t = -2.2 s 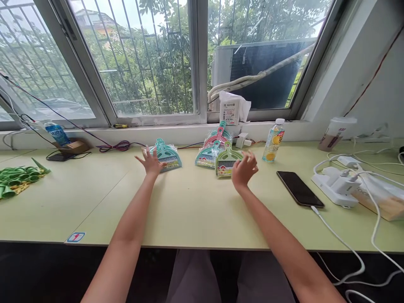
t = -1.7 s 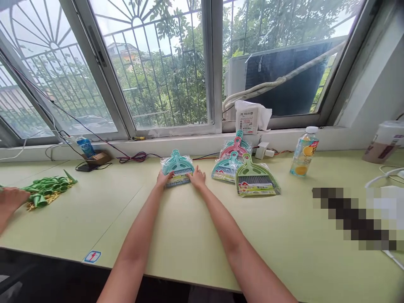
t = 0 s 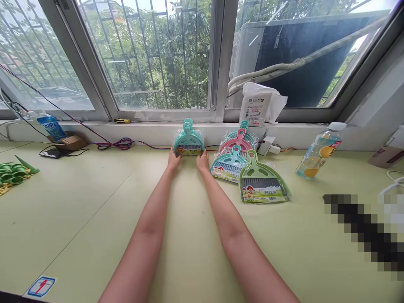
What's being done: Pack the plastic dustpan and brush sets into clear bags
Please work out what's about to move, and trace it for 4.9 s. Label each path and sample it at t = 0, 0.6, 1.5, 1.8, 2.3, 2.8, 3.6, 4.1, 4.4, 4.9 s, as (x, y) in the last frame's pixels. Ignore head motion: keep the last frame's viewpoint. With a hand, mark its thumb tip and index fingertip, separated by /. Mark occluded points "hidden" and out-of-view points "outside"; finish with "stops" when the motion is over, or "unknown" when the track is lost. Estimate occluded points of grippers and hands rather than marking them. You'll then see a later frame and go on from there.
black smartphone: (369, 233) (369, 233) (369, 233) (363, 222) outside outside stops
left hand: (181, 154)/(174, 146) (184, 157)/(184, 144) (188, 175)/(190, 172) (189, 176)/(190, 174) (191, 178)/(193, 176) (191, 177)/(193, 175) (193, 177)/(193, 176) stops
right hand: (200, 155)/(205, 150) (197, 159)/(199, 147) (308, 201)/(334, 183) (369, 245)/outside outside outside/(356, 256) (395, 268)/(350, 250) (383, 260)/(352, 260) (379, 261)/(349, 260) (388, 262)/(358, 258)

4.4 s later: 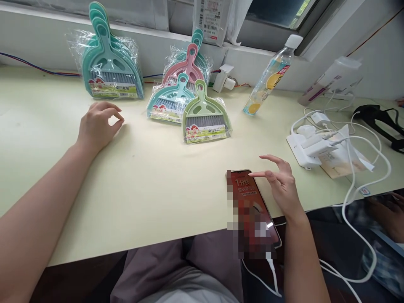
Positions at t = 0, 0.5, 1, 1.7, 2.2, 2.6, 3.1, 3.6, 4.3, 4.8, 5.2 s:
right hand: (266, 171)/(250, 175) (271, 171)/(256, 172) (248, 181)/(233, 176) (255, 172)/(242, 166) (252, 173)/(240, 170) (251, 174)/(240, 170) (261, 170)/(246, 170) (263, 173)/(249, 174) (262, 175)/(246, 177) (262, 175)/(247, 175) (266, 175)/(249, 176)

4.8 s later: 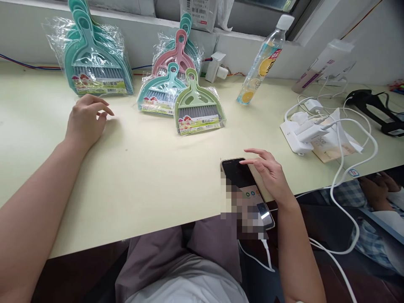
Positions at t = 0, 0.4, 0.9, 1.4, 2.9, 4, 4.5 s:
left hand: (107, 113)/(115, 116) (107, 114)/(115, 117) (107, 114)/(115, 117) (116, 117)/(114, 116) (110, 116)/(112, 116) (109, 115)/(112, 114) (103, 114)/(114, 113)
right hand: (254, 161)/(240, 162) (258, 161)/(242, 164) (255, 160)/(242, 161) (262, 156)/(246, 161) (259, 161)/(252, 157) (260, 162)/(253, 157) (261, 164)/(253, 157)

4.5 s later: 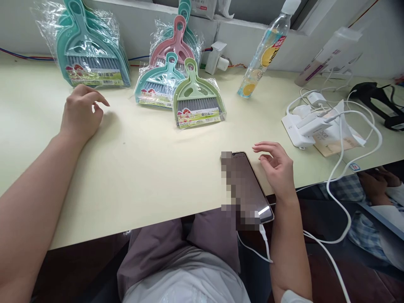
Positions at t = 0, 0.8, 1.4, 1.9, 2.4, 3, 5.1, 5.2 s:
left hand: (99, 106)/(110, 105) (102, 109)/(111, 107) (102, 106)/(110, 105) (105, 109)/(110, 106) (108, 111)/(109, 107) (105, 111)/(108, 103) stops
right hand: (261, 158)/(253, 151) (262, 159)/(245, 155) (260, 161)/(241, 154) (268, 196)/(249, 202) (267, 200)/(252, 209) (274, 200)/(255, 205) (273, 197)/(255, 200) (273, 197)/(255, 200)

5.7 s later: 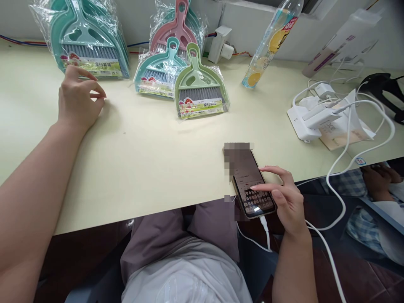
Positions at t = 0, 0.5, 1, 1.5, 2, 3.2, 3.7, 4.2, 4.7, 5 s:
right hand: (272, 189)/(252, 190) (276, 162)/(259, 159) (261, 155)/(244, 152) (255, 158)/(242, 155) (261, 156)/(246, 151) (257, 158)/(244, 151) (261, 156)/(247, 150) (262, 156)/(249, 151) stops

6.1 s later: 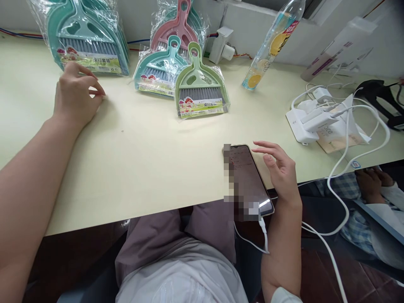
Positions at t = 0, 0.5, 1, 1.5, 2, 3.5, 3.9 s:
right hand: (265, 154)/(252, 152) (265, 154)/(253, 152) (254, 167)/(250, 144) (259, 166)/(258, 140) (260, 170)/(255, 147) (258, 165)/(252, 148) (258, 164)/(253, 148)

